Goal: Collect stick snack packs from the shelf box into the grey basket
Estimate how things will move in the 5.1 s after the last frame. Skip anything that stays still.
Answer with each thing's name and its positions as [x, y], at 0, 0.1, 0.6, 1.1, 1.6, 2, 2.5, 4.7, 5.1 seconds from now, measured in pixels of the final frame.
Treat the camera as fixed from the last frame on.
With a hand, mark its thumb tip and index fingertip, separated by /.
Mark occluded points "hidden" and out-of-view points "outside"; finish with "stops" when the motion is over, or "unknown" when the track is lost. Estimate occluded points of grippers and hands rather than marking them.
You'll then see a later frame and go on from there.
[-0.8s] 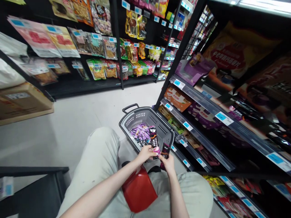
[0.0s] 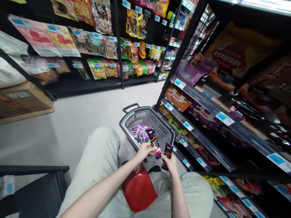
left hand: [157, 148]/[157, 147] [157, 148]/[157, 148] [157, 147]/[156, 146] [151, 142]/[154, 144] [153, 143]/[157, 140] [156, 145]/[158, 143] [156, 146]/[156, 144] [153, 142]/[154, 144] [147, 137]/[147, 138]

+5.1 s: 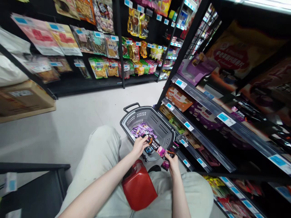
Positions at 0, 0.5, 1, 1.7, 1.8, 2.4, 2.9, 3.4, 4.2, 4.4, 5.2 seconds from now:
black and magenta stick snack pack: [170, 155] [171, 156] [171, 156] [170, 146] [171, 145] [159, 158] [154, 147] [154, 147] [159, 145] [167, 148] [162, 159]
left hand: [148, 136]/[148, 138] [145, 135]/[146, 138] [146, 134]/[147, 134] [148, 136]/[150, 136] [148, 137]/[150, 136] [158, 149]/[159, 149] [152, 139]/[156, 139] [153, 140]/[155, 139] [150, 138]/[150, 139] [156, 148]/[156, 147] [161, 168]/[161, 167]
right hand: [165, 154]/[166, 151] [167, 153]/[167, 152] [167, 153]/[167, 152] [168, 148]/[170, 148] [170, 145]/[172, 146] [157, 154]/[156, 154] [156, 153]/[154, 153] [155, 154]/[156, 150] [167, 150]/[167, 148] [179, 149]/[178, 148] [169, 153]/[169, 152]

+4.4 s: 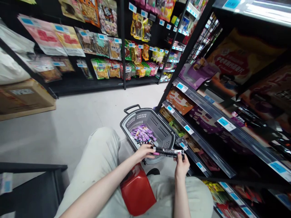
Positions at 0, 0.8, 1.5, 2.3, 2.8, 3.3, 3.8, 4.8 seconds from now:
black and magenta stick snack pack: [167, 152] [161, 162] stops
left hand: [156, 151]/[156, 150] [160, 172]/[160, 171] [161, 172]/[160, 170] [161, 166]/[160, 168] [161, 168]/[160, 169] [160, 168]/[161, 168] [160, 171]/[159, 171] [158, 175]/[158, 173]
right hand: [179, 153]/[178, 152] [169, 156]/[169, 156] [164, 156]/[166, 154] [168, 155]/[167, 152] [168, 155]/[167, 153] [163, 156]/[164, 153] [166, 155]/[166, 153] [172, 154]/[170, 152]

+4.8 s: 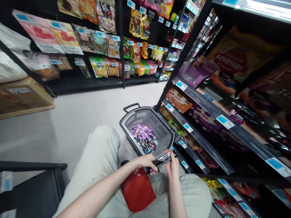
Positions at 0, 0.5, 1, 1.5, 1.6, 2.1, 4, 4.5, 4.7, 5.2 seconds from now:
black and magenta stick snack pack: [161, 160] [163, 161] [162, 153] [154, 148] [154, 148] [155, 147] hidden hidden hidden hidden
black and magenta stick snack pack: hidden hidden hidden hidden hidden hidden hidden [258, 114] [281, 107] [173, 142]
left hand: [158, 172]/[157, 170] [160, 162]/[161, 170] [156, 153]/[156, 147] [150, 138]/[149, 137] [150, 138]/[149, 137] [148, 137]/[147, 136] unknown
right hand: [172, 151]/[170, 150] [178, 153]/[175, 150] [176, 152]/[174, 148] [160, 157]/[160, 155] [160, 158]/[159, 156] [163, 155]/[163, 154] [253, 117]/[260, 112] [262, 113]/[262, 112] [283, 109]/[283, 108] [172, 145]/[172, 141]

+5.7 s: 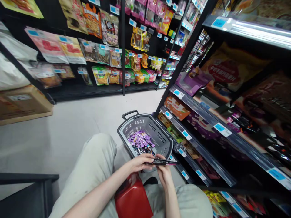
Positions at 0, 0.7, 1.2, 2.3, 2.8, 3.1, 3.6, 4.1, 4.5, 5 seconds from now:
black and magenta stick snack pack: [161, 162] [160, 157] [160, 158] [159, 161] [158, 165] [156, 168] [157, 168] [158, 165] [159, 164] [158, 160]
left hand: [153, 161]/[155, 159] [153, 160]/[154, 153] [153, 159]/[154, 150] [153, 158]/[154, 155] [152, 169]/[150, 169] [157, 172]/[154, 174] [157, 171]/[155, 171] [158, 170]/[157, 169] [158, 172]/[157, 170] [156, 165]/[153, 169]
right hand: [158, 165]/[160, 159] [171, 161]/[173, 154] [171, 162]/[173, 154] [170, 161]/[171, 154] [167, 162]/[171, 154] [164, 160]/[164, 155] [164, 159]/[165, 156] [160, 160]/[164, 155] [161, 160]/[164, 156] [157, 162]/[160, 159]

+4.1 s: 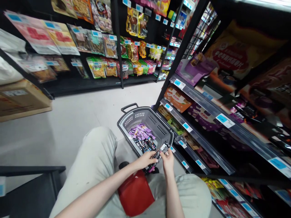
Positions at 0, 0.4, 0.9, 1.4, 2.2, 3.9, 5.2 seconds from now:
black and magenta stick snack pack: [158, 156] [159, 155] [159, 151] [161, 151] [162, 149] [161, 147] [164, 157]
left hand: [158, 161]/[157, 160] [158, 163]/[158, 161] [156, 156]/[153, 160] [156, 155]/[157, 157] [156, 155]/[155, 154] [156, 158]/[157, 153] [158, 164]/[159, 164]

